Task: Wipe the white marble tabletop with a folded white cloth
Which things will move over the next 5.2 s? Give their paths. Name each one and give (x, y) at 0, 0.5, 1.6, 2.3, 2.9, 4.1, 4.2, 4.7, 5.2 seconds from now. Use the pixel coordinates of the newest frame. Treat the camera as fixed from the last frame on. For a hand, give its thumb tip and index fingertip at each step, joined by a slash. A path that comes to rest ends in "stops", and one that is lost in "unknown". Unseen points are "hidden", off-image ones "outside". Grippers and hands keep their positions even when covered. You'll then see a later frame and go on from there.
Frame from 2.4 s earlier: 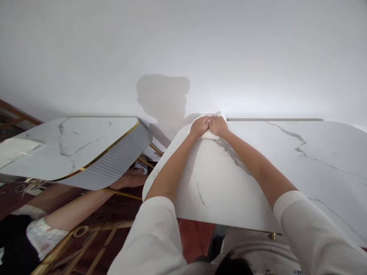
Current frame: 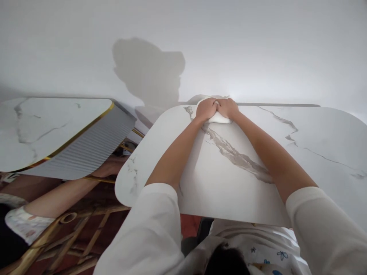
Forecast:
folded white cloth: (215, 110) (217, 111) (211, 187) (235, 134) (236, 110) (233, 157) (234, 171) (265, 180) (255, 129)
left hand: (214, 103)/(218, 104) (215, 107)/(218, 104) (211, 180)/(213, 160) (235, 127)/(238, 123) (237, 101)/(239, 107) (233, 153)/(234, 141) (233, 166)/(234, 151) (266, 175)/(263, 156) (255, 125)/(255, 116)
right hand: (218, 103)/(216, 102) (217, 108)/(217, 103) (215, 187)/(212, 163) (238, 130)/(234, 119) (239, 102)/(237, 105) (237, 155)/(232, 140) (237, 168)/(231, 151) (270, 174)/(261, 157) (258, 125)/(255, 119)

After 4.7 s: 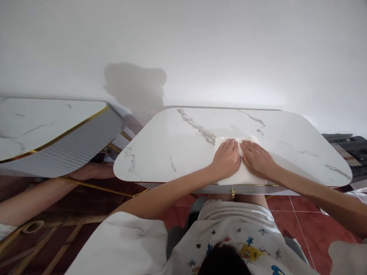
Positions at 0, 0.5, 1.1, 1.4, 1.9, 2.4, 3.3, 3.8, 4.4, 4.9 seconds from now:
folded white cloth: (240, 160) (235, 126) (232, 113) (231, 113) (232, 129) (243, 166) (247, 122) (244, 116) (245, 122) (247, 149)
left hand: (239, 154)/(239, 143) (234, 122)/(234, 116) (232, 107)/(234, 108) (232, 109)/(233, 108) (233, 125)/(234, 119) (245, 163)/(243, 149) (249, 119)/(248, 116) (245, 110)/(245, 110) (248, 119)/(247, 113) (250, 146)/(247, 135)
right hand: (242, 154)/(237, 144) (236, 122)/(234, 119) (236, 108)/(233, 109) (235, 109)/(233, 109) (236, 125)/(234, 122) (250, 163)/(245, 150) (251, 119)/(246, 118) (247, 110)/(244, 111) (250, 119)/(246, 116) (253, 145)/(247, 138)

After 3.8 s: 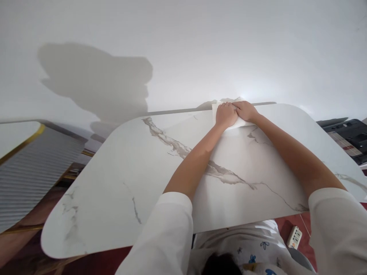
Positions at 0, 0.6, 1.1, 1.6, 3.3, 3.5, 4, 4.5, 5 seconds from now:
folded white cloth: (232, 115) (234, 124) (240, 164) (263, 181) (244, 118) (245, 128) (256, 180) (284, 170) (266, 129)
left hand: (233, 109)/(233, 107) (237, 121)/(235, 113) (243, 161)/(238, 144) (267, 178)/(260, 158) (249, 115)/(248, 110) (251, 125)/(248, 119) (262, 178)/(253, 158) (293, 170)/(280, 149) (272, 126)/(265, 117)
right hand: (235, 107)/(232, 109) (240, 120)/(234, 116) (247, 160)/(238, 149) (270, 176)/(257, 162) (252, 114)/(244, 112) (254, 124)/(245, 121) (263, 176)/(248, 161) (291, 163)/(276, 151) (271, 122)/(261, 119)

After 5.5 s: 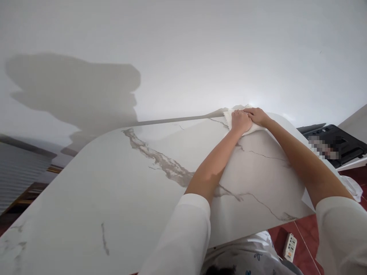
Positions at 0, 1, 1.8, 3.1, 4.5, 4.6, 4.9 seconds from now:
folded white cloth: (243, 120) (253, 151) (281, 186) (247, 118) (303, 179) (304, 178) (291, 156)
left hand: (248, 116)/(243, 113) (260, 148)/(252, 136) (289, 186)/(276, 164) (252, 115)/(248, 112) (317, 182)/(299, 159) (318, 181)/(300, 158) (302, 157)/(289, 140)
right hand: (248, 114)/(241, 113) (259, 144)/(248, 137) (286, 178)/(271, 165) (253, 113)/(246, 111) (312, 174)/(295, 160) (313, 172)/(296, 159) (296, 149)/(284, 141)

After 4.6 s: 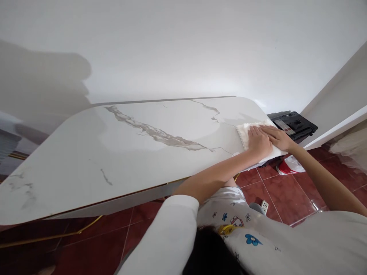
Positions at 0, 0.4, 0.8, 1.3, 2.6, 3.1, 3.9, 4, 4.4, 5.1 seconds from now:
folded white cloth: (260, 141) (254, 129) (239, 113) (230, 102) (251, 141) (261, 134) (231, 104) (230, 103) (241, 104) (263, 124)
left hand: (267, 141)/(258, 127) (260, 127)/(253, 117) (241, 109)/(238, 104) (232, 99)/(231, 96) (259, 140)/(252, 128) (267, 133)/(261, 122) (235, 101)/(233, 98) (235, 100)/(233, 98) (246, 102)/(243, 99) (269, 122)/(264, 115)
right hand: (264, 135)/(256, 129) (257, 123)/(250, 118) (241, 107)/(236, 105) (234, 98)/(228, 97) (256, 135)/(248, 127) (264, 127)/(257, 122) (235, 99)/(230, 99) (234, 98)/(230, 99) (245, 99)/(240, 98) (267, 119)/(262, 115)

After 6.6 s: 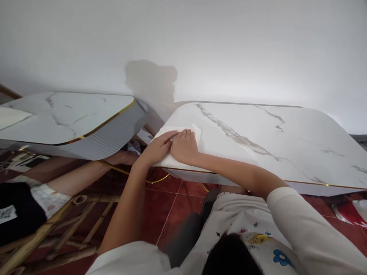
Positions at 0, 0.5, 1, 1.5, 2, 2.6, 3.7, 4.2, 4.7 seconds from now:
folded white cloth: (175, 147) (173, 128) (186, 110) (186, 108) (171, 130) (177, 149) (198, 106) (198, 109) (182, 139)
left hand: (173, 141)/(180, 133) (168, 122)/(176, 118) (181, 107)/(189, 104) (184, 106)/(191, 103) (166, 128)/(175, 121) (174, 146)/(183, 136) (195, 103)/(200, 101) (195, 107)/(201, 102) (178, 137)/(186, 127)
right hand: (175, 141)/(180, 132) (170, 123)/(174, 117) (184, 107)/(188, 105) (186, 104)/(190, 100) (167, 127)/(175, 119) (177, 145)/(182, 133) (197, 103)/(200, 103) (197, 106)/(200, 102) (180, 137)/(186, 125)

